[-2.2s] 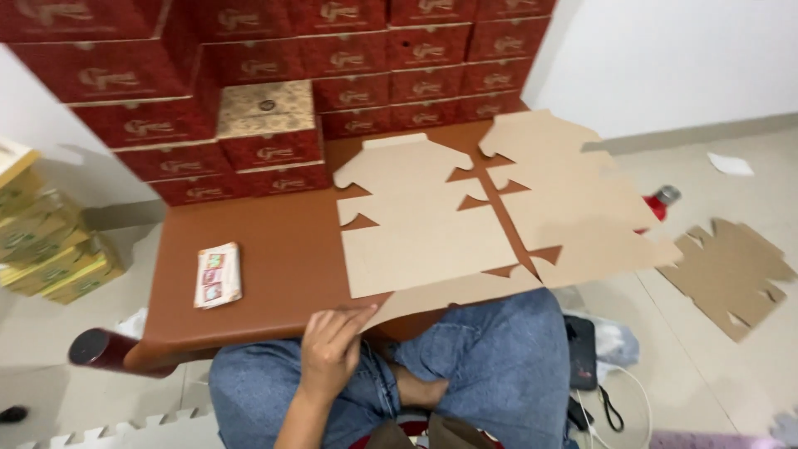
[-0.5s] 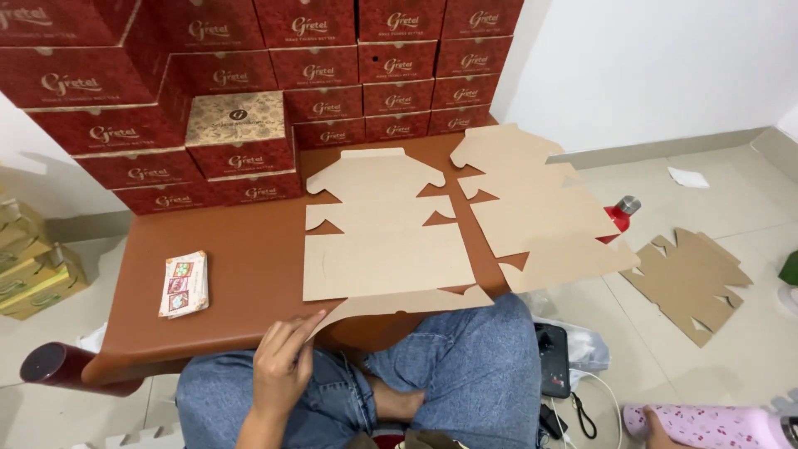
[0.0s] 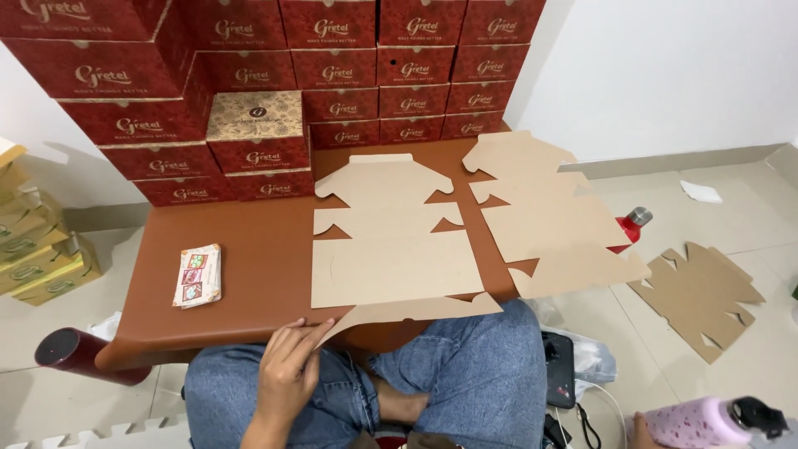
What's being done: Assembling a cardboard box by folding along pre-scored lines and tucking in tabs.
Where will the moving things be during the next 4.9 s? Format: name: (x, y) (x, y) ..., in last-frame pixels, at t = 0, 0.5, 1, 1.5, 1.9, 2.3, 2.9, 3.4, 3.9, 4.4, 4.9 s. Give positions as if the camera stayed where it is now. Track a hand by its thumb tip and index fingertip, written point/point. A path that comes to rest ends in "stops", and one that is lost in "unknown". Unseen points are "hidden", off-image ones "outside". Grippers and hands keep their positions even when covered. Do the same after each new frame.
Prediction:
red printed cardboard box blank: (393, 246) (395, 248) (399, 244) (409, 242) (408, 236) (405, 235) (407, 283) (400, 270) (398, 268) (398, 271) (392, 270)
lilac patterned water bottle: hidden (709, 436) (702, 425) stops
left hand: (314, 348)/(329, 320) (313, 350)/(329, 322) (323, 344)/(334, 319) (345, 327)/(347, 321) (353, 286)/(340, 274) (359, 291)/(361, 271) (316, 358)/(342, 329) (339, 285)/(314, 261) (323, 279)/(308, 257) (321, 282)/(308, 258) (346, 306)/(335, 303)

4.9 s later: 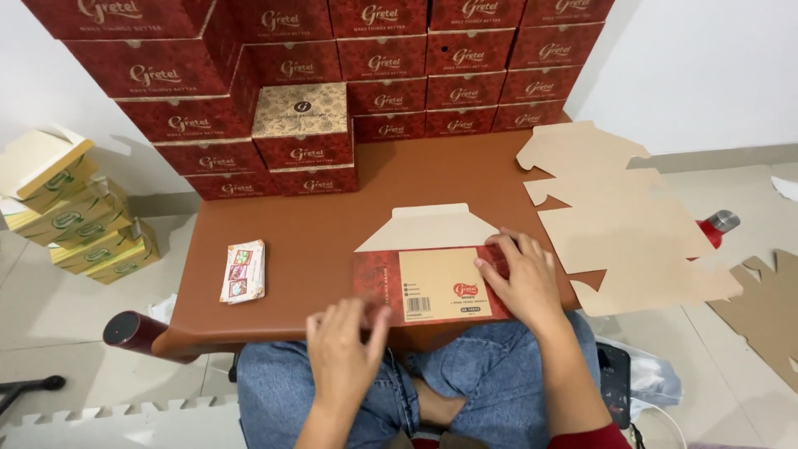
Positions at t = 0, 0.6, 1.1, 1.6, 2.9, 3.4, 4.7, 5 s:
red printed cardboard box blank: (433, 272) (444, 281) (446, 273) (441, 272) (420, 275) (416, 279) (432, 217) (448, 221)
left hand: (384, 310)/(372, 305) (387, 282)/(385, 256) (442, 271)/(425, 232) (443, 270)/(432, 234) (372, 322)/(371, 276) (382, 321)/(372, 283) (431, 295)/(411, 234) (402, 281)/(405, 254)
right hand: (480, 262)/(490, 246) (486, 311)/(505, 304) (483, 316)/(517, 277) (481, 262)/(486, 239) (486, 276)/(488, 231) (432, 287)/(442, 243) (491, 212)/(491, 184) (516, 274)/(508, 260)

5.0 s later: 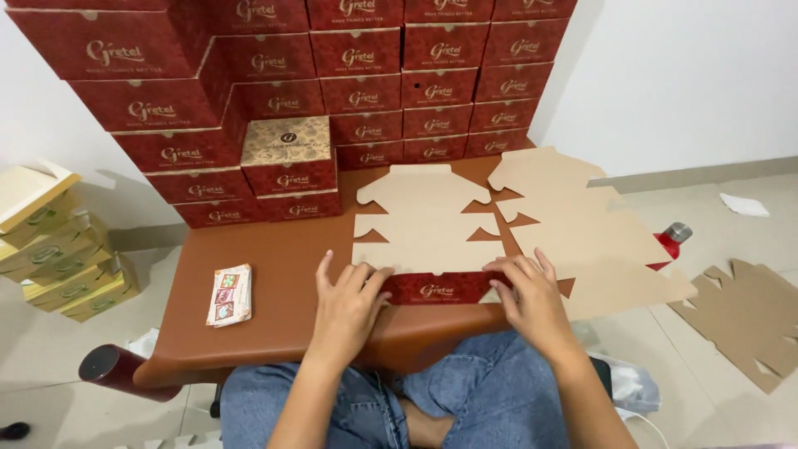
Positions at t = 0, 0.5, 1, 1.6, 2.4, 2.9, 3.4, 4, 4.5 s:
red printed cardboard box blank: (426, 237) (424, 247) (426, 245) (418, 246) (408, 248) stops
left hand: (387, 295)/(389, 269) (391, 343)/(396, 318) (453, 319)/(440, 288) (452, 307)/(443, 303) (454, 306)/(443, 275) stops
right hand: (492, 285)/(484, 272) (497, 330)/(493, 302) (482, 343)/(472, 326) (467, 307)/(487, 292) (451, 251)/(442, 239) (449, 242)/(472, 218) (451, 244)/(448, 205) (439, 217)/(460, 200) (441, 206)/(435, 191)

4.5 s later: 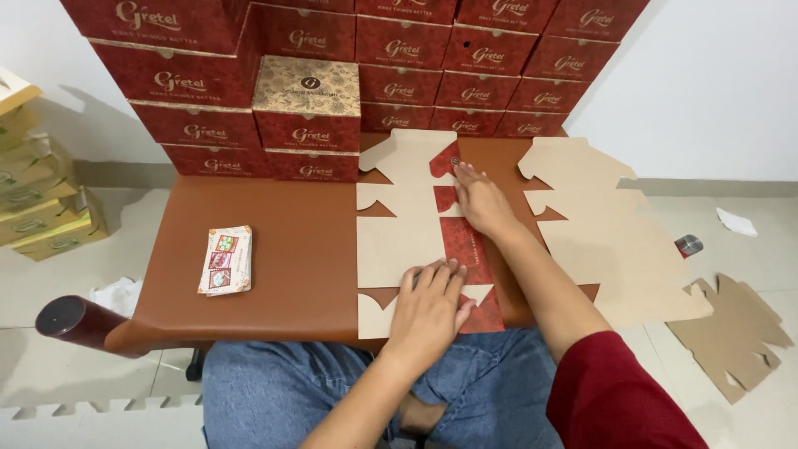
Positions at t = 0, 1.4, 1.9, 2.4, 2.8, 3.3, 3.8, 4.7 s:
red printed cardboard box blank: (419, 229) (417, 236) (423, 235) (424, 233) (420, 235) (426, 235) (424, 236) (443, 247)
left hand: (476, 301)/(465, 267) (548, 389)/(569, 384) unknown
right hand: (459, 187)/(454, 169) (476, 353)/(486, 298) (478, 337)/(496, 287) (477, 337)/(496, 287) (477, 332)/(492, 286) (474, 333)/(480, 283) (432, 352)/(436, 287) (446, 368)/(451, 308)

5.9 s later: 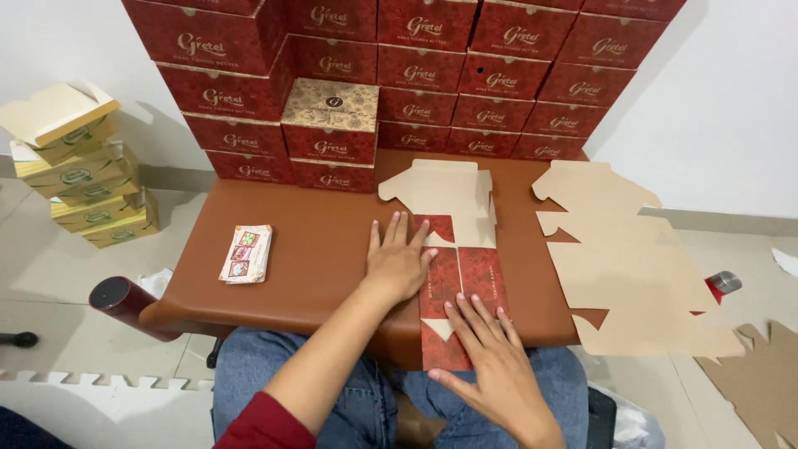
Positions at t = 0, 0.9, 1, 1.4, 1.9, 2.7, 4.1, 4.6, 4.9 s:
red printed cardboard box blank: (456, 257) (458, 256) (467, 256) (472, 281) (422, 268) (417, 266) (403, 274) (403, 276) (417, 274)
left hand: (433, 250)/(421, 223) (435, 198)/(437, 176) (434, 198)/(434, 177) (397, 252)/(380, 233) (384, 285)/(372, 246) (459, 303)/(458, 303) (449, 327)/(465, 314) (441, 316)/(460, 300) (444, 323)/(466, 315)
right hand: (429, 372)/(449, 306) (456, 365)/(447, 330) (486, 367)/(473, 339) (590, 368)/(572, 343) (545, 318)/(564, 278) (525, 325)/(521, 314) (497, 333)/(487, 326) (502, 337)/(493, 332) (496, 340)/(486, 333)

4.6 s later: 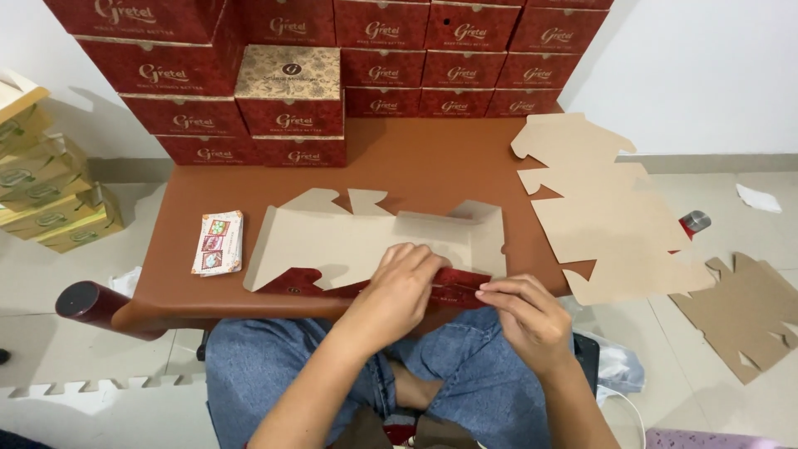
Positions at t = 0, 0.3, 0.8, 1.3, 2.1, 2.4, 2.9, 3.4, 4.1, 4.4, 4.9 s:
red printed cardboard box blank: (384, 249) (398, 246) (401, 247) (475, 245) (426, 222) (432, 222) (436, 223) (430, 224) (421, 225) (426, 241) (435, 231)
left hand: (427, 286)/(445, 269) (430, 293)/(452, 282) (470, 319)/(486, 304) (442, 308)/(457, 297) (403, 308)/(400, 300) (407, 296)/(408, 286) (411, 284)/(417, 261) (410, 280)/(414, 262) (393, 287)/(395, 265) (400, 308)/(399, 275) (394, 283)/(402, 261)
right hand: (490, 301)/(481, 296) (484, 305)/(474, 298) (535, 280)/(517, 250) (565, 330)/(561, 318) (436, 279)/(441, 276) (440, 273)/(439, 275) (498, 243)/(496, 213) (476, 262)/(468, 256) (458, 276)/(441, 270) (485, 252)/(473, 231) (448, 290)/(441, 277)

